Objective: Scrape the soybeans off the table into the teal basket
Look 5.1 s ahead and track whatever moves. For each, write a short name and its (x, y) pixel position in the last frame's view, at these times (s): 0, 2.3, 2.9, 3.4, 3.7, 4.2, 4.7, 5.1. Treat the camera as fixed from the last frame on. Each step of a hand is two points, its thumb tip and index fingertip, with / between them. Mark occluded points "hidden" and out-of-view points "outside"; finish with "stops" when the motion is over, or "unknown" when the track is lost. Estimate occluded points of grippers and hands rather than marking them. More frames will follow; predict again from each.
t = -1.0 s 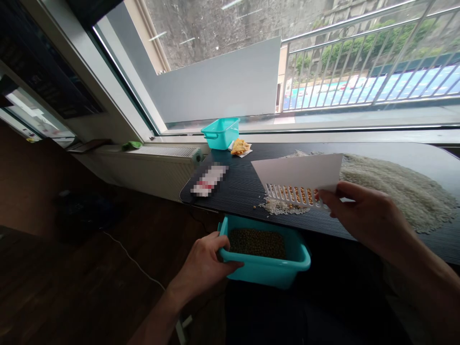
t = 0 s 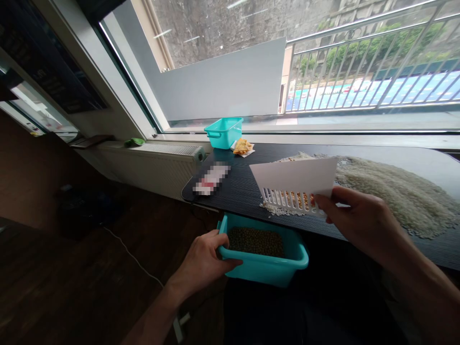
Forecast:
teal plastic basket with beans: (262, 251) (269, 256) (302, 269) stops
white slotted plastic scraper: (295, 185) (368, 197) (348, 201) (352, 200) (345, 204) (345, 203) (341, 204) (332, 208)
left hand: (234, 260)/(222, 258) (240, 264)/(228, 261) (265, 275)/(251, 267) stops
right hand: (311, 194)/(318, 206) (380, 221)/(383, 227) (368, 216)/(362, 223) (373, 214)/(364, 222) (368, 215)/(362, 224) (366, 215)/(360, 224) (360, 219)/(357, 226) (357, 223)/(348, 227)

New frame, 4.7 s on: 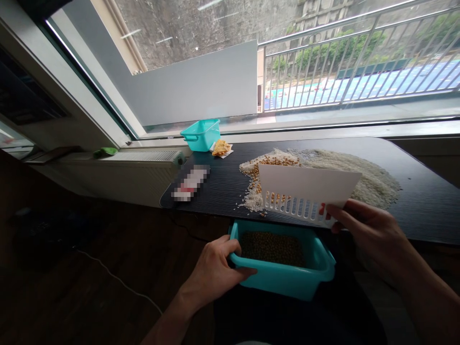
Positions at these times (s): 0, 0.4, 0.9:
white slotted plastic scraper: (307, 194) (299, 199) (297, 195)
right hand: (321, 206)/(322, 212) (317, 209)/(315, 214) (315, 208)/(311, 214)

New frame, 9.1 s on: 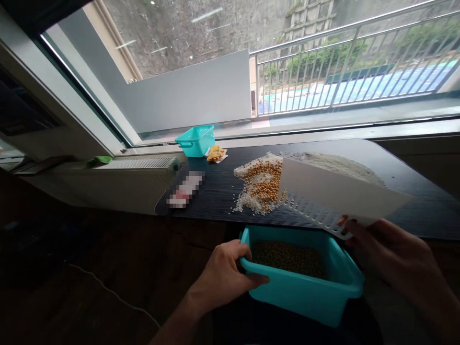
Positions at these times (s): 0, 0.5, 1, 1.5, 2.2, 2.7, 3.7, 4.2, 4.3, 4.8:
teal plastic basket with beans: (299, 274) (290, 271) (287, 269) (289, 269) (289, 269) (288, 268) (287, 267) (270, 263) stops
white slotted plastic scraper: (333, 197) (310, 197) (302, 194) (313, 201) (314, 201) (310, 202) (296, 199) (297, 210) (304, 208) (336, 199)
left hand: (260, 280)/(242, 271) (254, 279)/(239, 270) (254, 278)/(239, 270) (254, 277)/(239, 271) (254, 277)/(238, 270) (253, 276)/(237, 270) (252, 276)/(236, 270) (238, 273)/(225, 270) (239, 272)/(225, 269) (242, 269)/(226, 268)
right hand: (343, 218)/(339, 220) (323, 211)/(324, 215) (316, 202)/(320, 212) (330, 216)/(329, 220) (327, 217)/(325, 218) (324, 219)/(323, 218) (309, 213)/(310, 217) (308, 226)/(306, 227) (315, 224)/(311, 224) (344, 218)/(343, 224)

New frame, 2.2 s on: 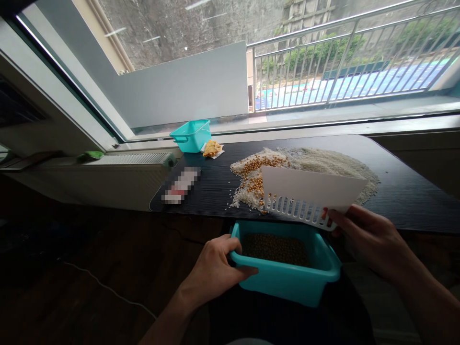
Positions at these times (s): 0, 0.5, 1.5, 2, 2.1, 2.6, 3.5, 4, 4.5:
teal plastic basket with beans: (284, 262) (283, 261) (283, 260) (266, 257) (266, 256) (267, 256) (287, 261) (290, 262) (293, 264)
white slotted plastic scraper: (310, 196) (306, 197) (293, 193) (293, 205) (300, 202) (331, 193) (343, 175) (342, 178) (337, 179)
left hand: (250, 271)/(234, 264) (250, 269)/(233, 264) (249, 269)/(232, 264) (235, 267)/(221, 265) (236, 266)/(222, 263) (239, 263)/(223, 262) (256, 266)/(241, 262) (256, 267)/(242, 263) (261, 268)/(245, 261)
right hand: (322, 211)/(320, 213) (319, 212)/(318, 212) (306, 207)/(306, 211) (303, 220)/(302, 221) (310, 218)/(306, 218) (339, 212)/(338, 218) (351, 192)/(351, 198) (349, 193)/(353, 201) (348, 189)/(351, 198)

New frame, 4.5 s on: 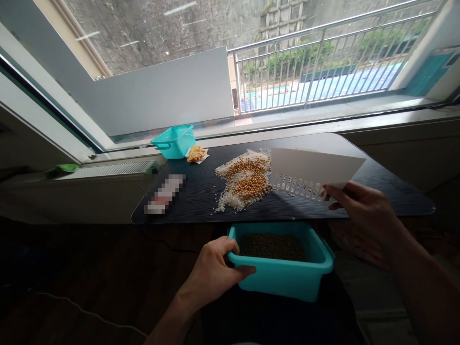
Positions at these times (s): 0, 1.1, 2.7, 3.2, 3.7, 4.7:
teal plastic basket with beans: (279, 260) (282, 259) (235, 254) (249, 256) (252, 256) (258, 257)
white slotted plastic scraper: (312, 174) (302, 178) (243, 200) (266, 193) (289, 186) hidden
left hand: (249, 268)/(233, 263) (250, 266)/(234, 262) (209, 266)/(192, 267) (220, 269)/(204, 269) (222, 271)/(207, 270) (228, 269)/(212, 267)
right hand: (321, 183)/(325, 191) (313, 187)/(318, 195) (260, 205)/(264, 211) unknown

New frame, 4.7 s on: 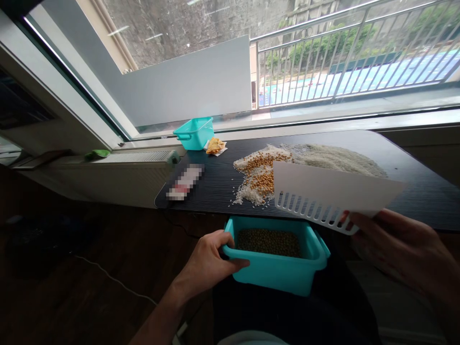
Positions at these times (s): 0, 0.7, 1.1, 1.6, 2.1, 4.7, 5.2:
teal plastic basket with beans: (275, 255) (271, 254) (271, 253) (270, 252) (269, 253) (330, 270) (297, 263)
white slotted plastic scraper: hidden (305, 188) (301, 190) (303, 198) (286, 196) (369, 188) (323, 195)
left hand: (243, 262)/(227, 257) (240, 261)/(224, 258) (240, 260)/(225, 257) (240, 261)/(225, 257) (238, 262)/(224, 258) (291, 269)/(269, 257) (262, 266)/(244, 258)

